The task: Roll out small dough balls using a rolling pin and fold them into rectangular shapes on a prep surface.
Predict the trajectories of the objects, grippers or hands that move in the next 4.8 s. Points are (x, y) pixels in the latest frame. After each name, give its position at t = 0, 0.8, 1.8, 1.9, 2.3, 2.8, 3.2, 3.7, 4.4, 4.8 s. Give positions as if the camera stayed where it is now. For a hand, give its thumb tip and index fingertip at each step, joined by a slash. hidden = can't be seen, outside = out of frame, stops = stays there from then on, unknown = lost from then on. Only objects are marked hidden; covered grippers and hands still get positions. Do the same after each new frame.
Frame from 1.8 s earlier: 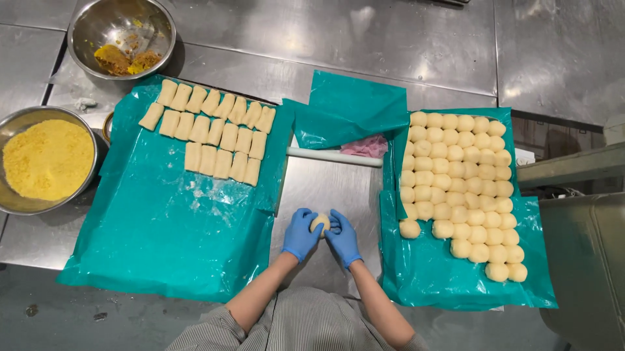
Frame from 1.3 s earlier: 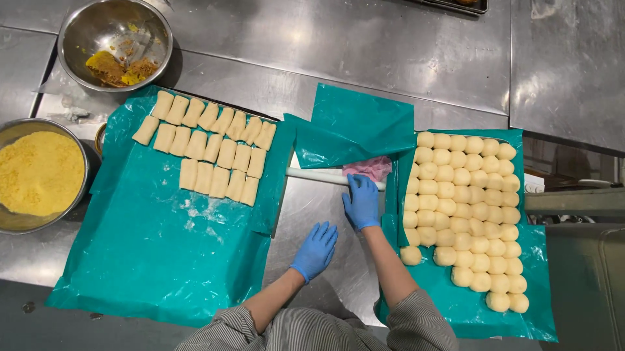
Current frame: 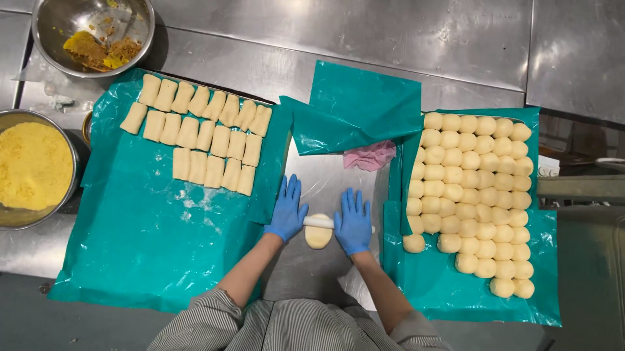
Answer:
white rolling pin: (320, 222) (326, 228) (312, 281) (314, 275) (329, 201) (331, 188) stops
dough piece: (318, 231) (318, 231) (318, 231) (318, 231) (318, 231) (316, 251) (315, 261) (314, 264) (317, 263) (316, 254)
left hand: (307, 206)/(297, 181) (314, 199)/(307, 175) (290, 284)/(294, 267) (290, 277)/(294, 263) (314, 172)/(308, 152) (319, 225)/(321, 201) (317, 237)/(320, 215) (309, 285)/(308, 251) (303, 293)/(310, 275) (307, 284)/(314, 261)
right hand: (336, 213)/(346, 192) (348, 211)/(348, 201) (330, 291)/(331, 282) (332, 285)/(333, 275) (346, 179)/(354, 164) (323, 222)/(329, 202) (325, 238)/(326, 220) (315, 281)/(329, 253) (315, 294)/(315, 274) (311, 287)/(319, 262)

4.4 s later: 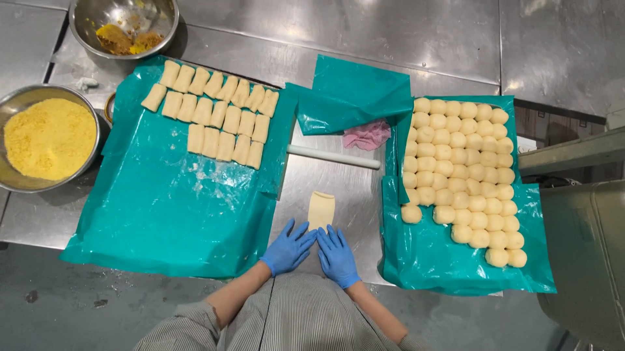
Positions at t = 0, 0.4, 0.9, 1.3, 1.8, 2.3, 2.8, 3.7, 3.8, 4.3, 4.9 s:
dough piece: (321, 213) (321, 203) (324, 195) (319, 200) (318, 202) (322, 223) (298, 204) (179, 131) (182, 134) (177, 119) (184, 131)
dough piece: (411, 214) (411, 214) (411, 214) (411, 214) (411, 214) (411, 214) (411, 214) (411, 214) (411, 214) (411, 214) (371, 212)
left hand: (308, 251)/(314, 234) (312, 242)/(318, 219) (320, 206)/(317, 181) (316, 207)/(313, 184) (315, 208)/(313, 188) (322, 227)/(320, 220) (298, 205)/(301, 201) (178, 129)/(175, 126) (182, 133)/(177, 130) (177, 123)/(161, 118) (340, 219)/(342, 203)
right hand: (320, 252)/(319, 233) (315, 245)/(323, 220) (323, 205)/(332, 184) (321, 208)/(331, 187) (324, 209)/(326, 195) (322, 224)/(325, 216) (309, 207)/(312, 183) (300, 189)/(300, 179) (310, 195)/(310, 186) (363, 206)/(368, 196) (363, 212)/(378, 211)

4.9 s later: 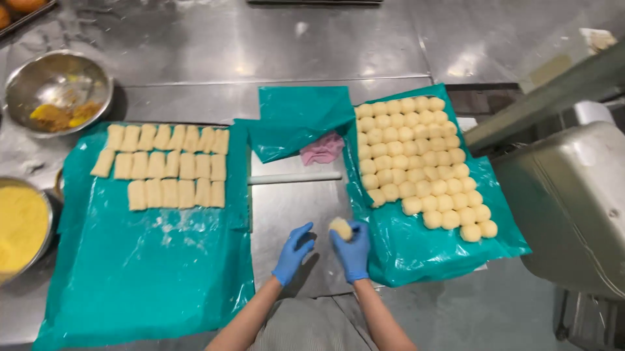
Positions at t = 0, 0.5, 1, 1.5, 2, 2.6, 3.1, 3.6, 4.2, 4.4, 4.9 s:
white rolling pin: (295, 177) (295, 177) (296, 176) (295, 194) (298, 241) (289, 202) (295, 212) (297, 239) (295, 268) (296, 234) (292, 167)
dough piece: (341, 229) (302, 234) (302, 231) (302, 227) (297, 236) stops
left hand: (311, 243)/(311, 226) (297, 235)/(294, 225) (311, 232)/(311, 218) (298, 223)/(299, 206) (283, 246)/(277, 226) (272, 185)/(260, 167) (274, 191)/(264, 172) (280, 240)/(265, 218) (277, 283)/(277, 268) (283, 243)/(276, 221) (290, 215)/(289, 201)
right hand: (332, 231)/(347, 227) (307, 239)/(310, 225) (320, 183)/(318, 166) (309, 200)/(308, 187) (314, 246)/(314, 228) (300, 212)/(293, 193) (313, 199)/(310, 190) (310, 245)/(316, 223) (320, 280)/(317, 270) (315, 241)/(320, 220) (302, 206)/(298, 200)

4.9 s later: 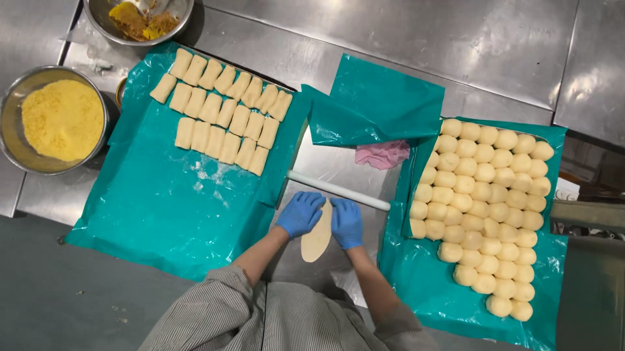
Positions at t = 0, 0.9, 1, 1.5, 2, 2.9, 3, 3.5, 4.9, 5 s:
dough piece: (317, 231) (312, 250) (314, 240) (316, 246) (317, 245) (316, 232) (315, 233) (315, 236) (261, 237) (246, 234)
left hand: (319, 215)/(322, 200) (308, 249)/(311, 226) (303, 254)/(307, 232) (308, 273)/(305, 229) (311, 272)/(305, 234) (316, 245)/(312, 212) (316, 239)/(312, 207) (312, 245)/(312, 219) (259, 244)/(262, 227) (241, 239)/(246, 222)
right hand: (334, 210)/(332, 203) (320, 243)/(320, 227) (324, 241)/(327, 228) (310, 270)/(333, 243) (311, 271)/(332, 247) (318, 242)/(331, 220) (321, 237)/(334, 217) (320, 244)/(325, 231) (261, 241)/(270, 224) (253, 236)/(259, 219)

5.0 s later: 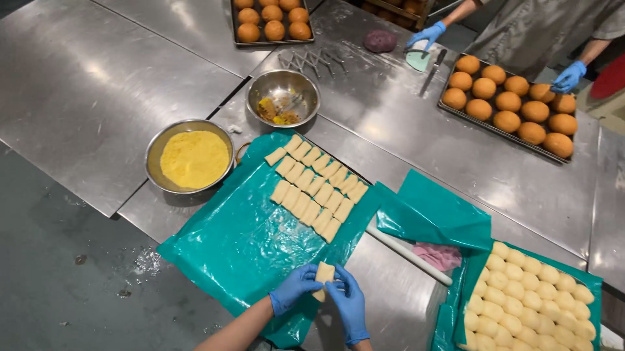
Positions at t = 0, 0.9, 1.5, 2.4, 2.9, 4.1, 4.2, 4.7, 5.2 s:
white rolling pin: (409, 254) (409, 254) (409, 254) (409, 254) (409, 254) (390, 273) (389, 292) (378, 292) (389, 269)
dough piece: (323, 280) (279, 184) (266, 168) (264, 176) stops
dough piece: outside outside outside outside (371, 305) (375, 306) (377, 299) stops
left hand: (319, 283)/(323, 269) (277, 179)/(273, 170) (278, 175)/(261, 158) (378, 315)/(381, 322) (376, 313)/(373, 295) (390, 290)/(399, 280) (384, 289)/(393, 276) (375, 273)/(377, 253) (399, 236)/(401, 228)
right hand: (332, 283)/(338, 269) (343, 286)/(346, 282) (361, 316)/(362, 324) outside (391, 318)/(399, 307) (412, 299)/(416, 288) (409, 316)/(411, 303) (401, 293)/(414, 276) (402, 280)/(399, 268)

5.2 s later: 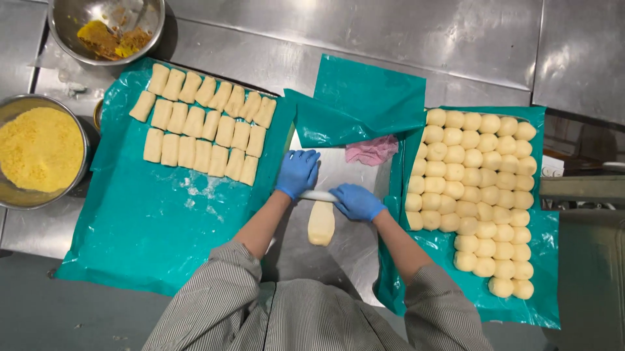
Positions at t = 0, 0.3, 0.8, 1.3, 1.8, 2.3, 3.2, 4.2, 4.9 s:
white rolling pin: (322, 196) (330, 201) (327, 219) (325, 235) (321, 262) (333, 195) (336, 158) stops
dough piece: (321, 221) (321, 221) (321, 221) (321, 221) (321, 221) (321, 221) (320, 243) (323, 245) (322, 233)
left hand: (317, 164)/(317, 154) (309, 199)/(305, 178) (307, 213)/(297, 189) (310, 212)/(296, 187) (298, 277)/(296, 253) (316, 191)/(315, 168) (323, 226)/(323, 204) (312, 271)/(317, 248) (317, 257)/(310, 229)
right hand: (335, 205)/(330, 193) (334, 210)/(338, 189) (334, 232)/(332, 219) (338, 220)/(354, 195) (336, 276)/(339, 259) (352, 184)/(360, 165) (326, 226)/(330, 205) (331, 267)/(331, 248) (323, 250)/(339, 227)

